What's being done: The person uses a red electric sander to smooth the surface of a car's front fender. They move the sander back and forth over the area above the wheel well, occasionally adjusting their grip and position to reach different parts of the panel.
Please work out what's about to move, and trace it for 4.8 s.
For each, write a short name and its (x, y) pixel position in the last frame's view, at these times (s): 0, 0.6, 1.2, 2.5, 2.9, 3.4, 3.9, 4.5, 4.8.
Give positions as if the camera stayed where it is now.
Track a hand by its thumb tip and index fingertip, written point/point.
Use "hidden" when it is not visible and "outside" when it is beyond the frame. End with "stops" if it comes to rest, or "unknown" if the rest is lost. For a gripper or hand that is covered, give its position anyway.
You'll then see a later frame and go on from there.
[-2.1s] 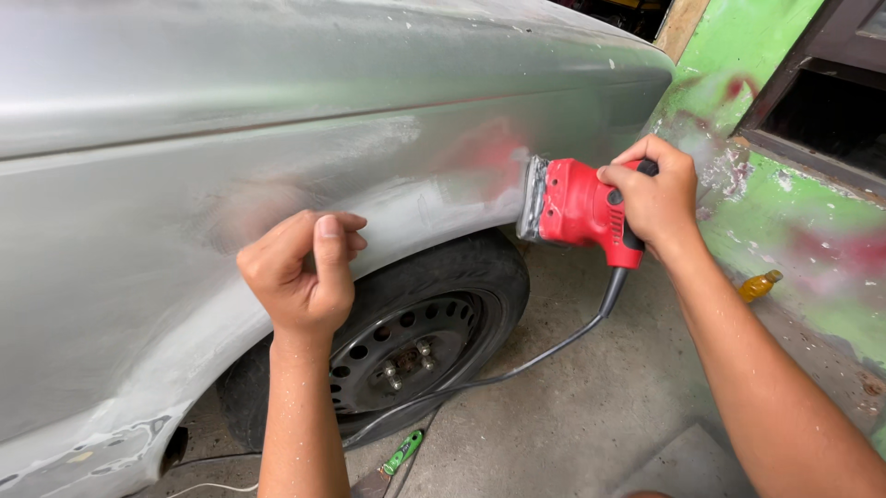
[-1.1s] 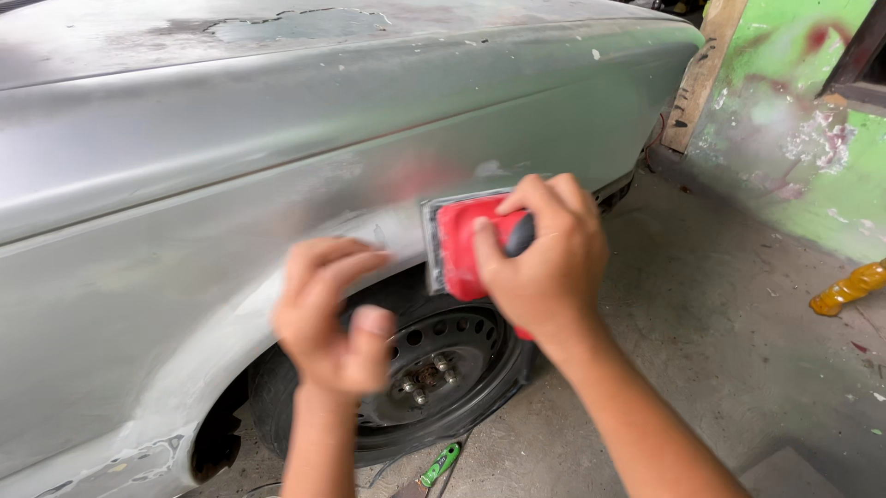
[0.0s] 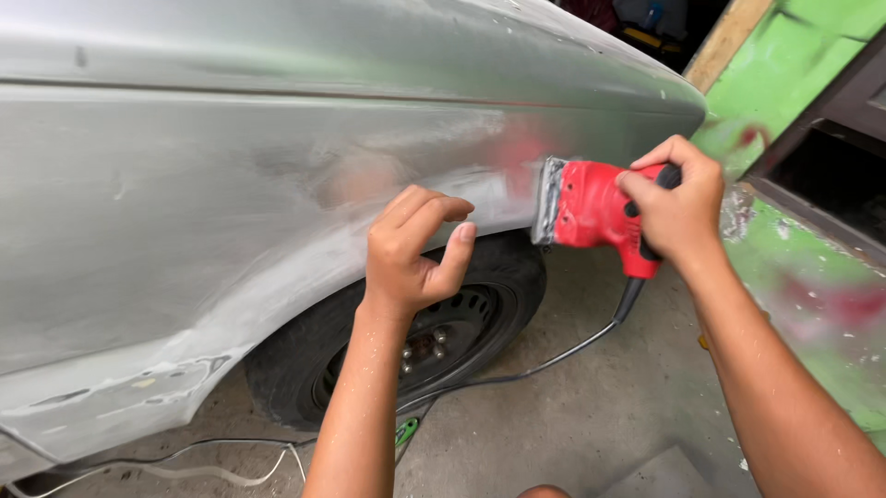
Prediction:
red electric sander: (598, 208) (579, 226) (590, 213) (571, 219) (610, 219) (598, 222) (590, 223) (593, 223) (592, 213)
left hand: (469, 219)/(471, 212) (458, 213)/(473, 201) (458, 215)/(473, 205) (442, 211)/(462, 202) (442, 210)/(461, 204) (443, 209)/(456, 206) (439, 207)/(454, 202) (449, 213)/(462, 208) (443, 210)/(463, 202)
right hand: (627, 179)/(636, 173) (601, 208)/(612, 197) (614, 185)/(626, 174) (593, 201)/(605, 189) (636, 190)/(646, 181) (623, 197)/(634, 196) (617, 199)/(627, 195) (621, 197)/(630, 192) (616, 187)/(628, 174)

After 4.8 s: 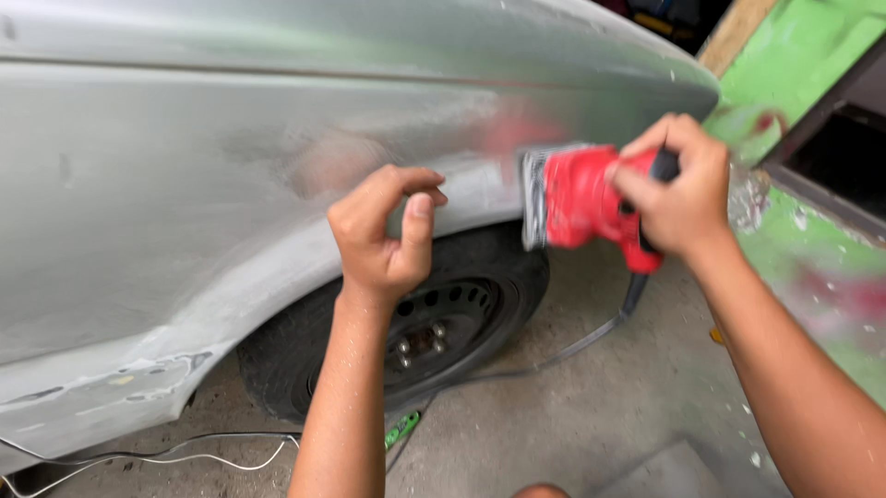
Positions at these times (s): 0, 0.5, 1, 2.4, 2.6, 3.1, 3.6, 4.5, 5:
red electric sander: (591, 199) (578, 213) (577, 210) (583, 205) (598, 196) (598, 192) (597, 196) (610, 206) (602, 205)
left hand: (420, 195)/(445, 186) (411, 190)/(438, 184) (412, 191)/(437, 183) (384, 183)/(425, 169) (393, 184)/(429, 173) (392, 184)/(429, 175) (398, 187)/(432, 178) stops
right hand: (617, 170)/(629, 156) (599, 202)/(616, 190) (602, 190)/(613, 183) (611, 186)/(623, 179) (631, 165)/(640, 160) (629, 159)/(640, 155) (627, 164)/(636, 159) (637, 174)/(651, 171) (628, 177)/(641, 173)

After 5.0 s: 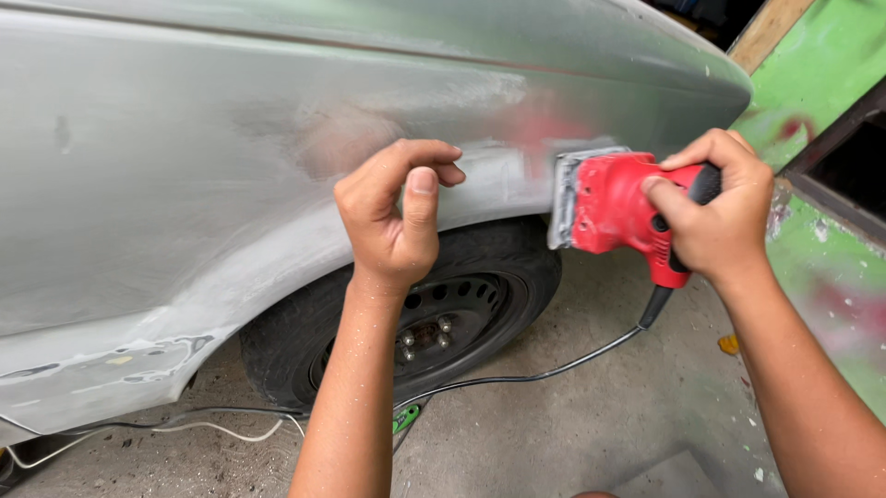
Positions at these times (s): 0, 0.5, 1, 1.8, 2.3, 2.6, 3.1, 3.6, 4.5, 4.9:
red electric sander: (626, 205) (645, 209) (625, 214) (629, 211) (594, 218) (538, 231) (517, 204) (655, 215) (640, 216) (636, 217)
left hand: (421, 169)/(455, 161) (420, 164)/(456, 160) (770, 350)/(750, 221) (681, 313)/(654, 238) (622, 323)/(593, 252) (548, 334)/(521, 237) (608, 256)/(574, 174) (736, 259)/(725, 191) (731, 246)/(709, 180) (737, 250)/(711, 183)
right hand: (656, 177)/(670, 173) (675, 182)/(692, 183) (659, 190)/(668, 198) (661, 184)/(668, 194) (623, 184)/(628, 198) (558, 235)/(554, 239) unknown

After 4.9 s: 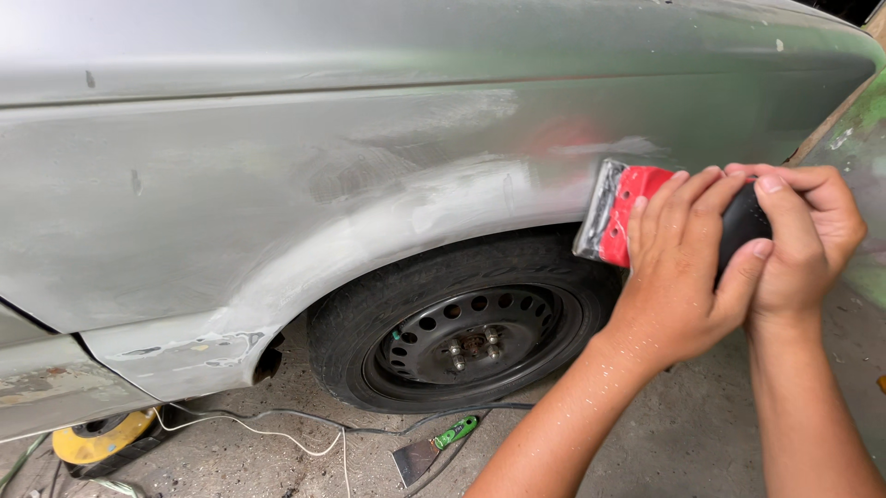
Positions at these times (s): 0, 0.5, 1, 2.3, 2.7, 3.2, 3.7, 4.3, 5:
red electric sander: (658, 219) (668, 233) (667, 244) (664, 242) (615, 219) (656, 212) (669, 211) (704, 207) (672, 217)
left hand: (761, 253)/(734, 177) (767, 259)/(739, 193) (759, 268)/(717, 201) (742, 254)/(711, 186) (703, 240)/(678, 168) (698, 222)/(665, 128) (695, 197)/(696, 164) (743, 184)/(747, 159) (690, 192)/(692, 178)
right hand: (766, 181)/(758, 187) (775, 196)/(763, 196) (751, 201)/(747, 199) (748, 180)/(751, 188) (700, 172)/(703, 176) (683, 158)/(641, 177) (766, 194)/(678, 159) (780, 194)/(705, 155) (717, 212)/(675, 183)

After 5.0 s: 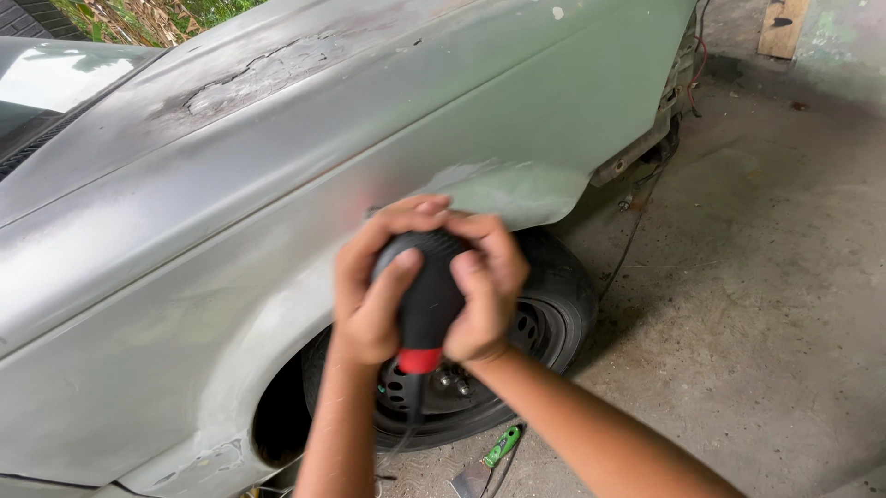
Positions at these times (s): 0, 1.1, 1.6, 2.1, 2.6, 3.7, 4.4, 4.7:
red electric sander: (422, 277) (410, 266) (431, 258) (417, 275) (400, 260) (396, 268) (399, 282) (401, 265)
left hand: (408, 259)/(434, 230) (430, 249)/(441, 240) (444, 233)/(455, 231) (428, 254)/(441, 257) (417, 242)/(429, 244) (439, 240)/(435, 260) (453, 251)/(449, 273) (447, 240)/(449, 259)
right hand: (456, 258)/(437, 232) (414, 294)/(436, 231) (444, 277)/(463, 219) (424, 296)/(455, 240) (408, 288)/(438, 227) (403, 299)/(445, 247) (410, 301)/(447, 260) (406, 296)/(447, 252)

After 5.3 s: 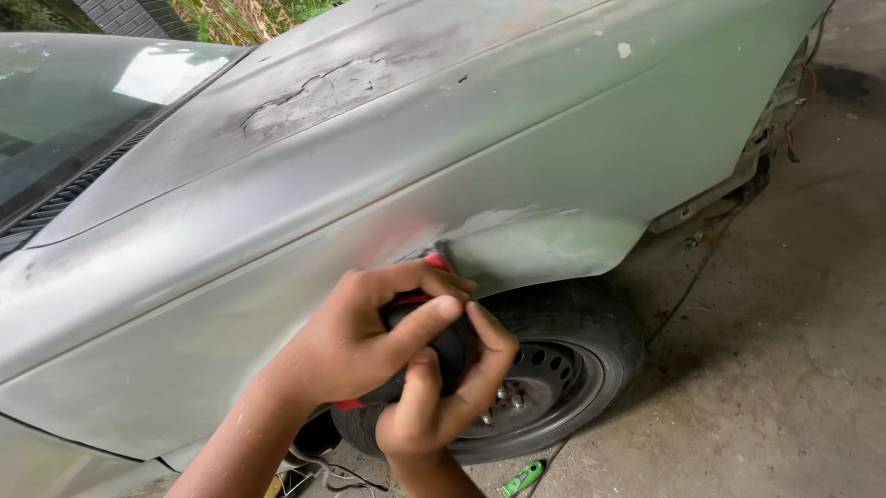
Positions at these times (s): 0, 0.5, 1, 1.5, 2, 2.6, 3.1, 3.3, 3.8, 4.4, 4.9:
red electric sander: (418, 329) (430, 337) (432, 344) (485, 314) (367, 376) (534, 278) (486, 280) (543, 272) (516, 274) (507, 278) (491, 290)
left hand: (462, 315)/(465, 325) (488, 338)/(490, 347) (471, 342)/(468, 351) (515, 273)/(519, 292) (325, 378)/(349, 358) (585, 280)/(593, 257) (487, 287)/(497, 252) (548, 283)/(551, 244) (531, 276)/(536, 241) (527, 285)/(529, 247) (497, 307)/(496, 270)
right hand: (424, 362)/(468, 314) (436, 381)/(485, 344) (427, 383)/(474, 340) (502, 341)/(528, 285) (351, 408)/(344, 360) (656, 234)/(628, 236) (595, 222)/(568, 213) (666, 199)/(624, 211) (628, 195)/(594, 216) (611, 206)/(580, 233) (597, 226)/(566, 238)

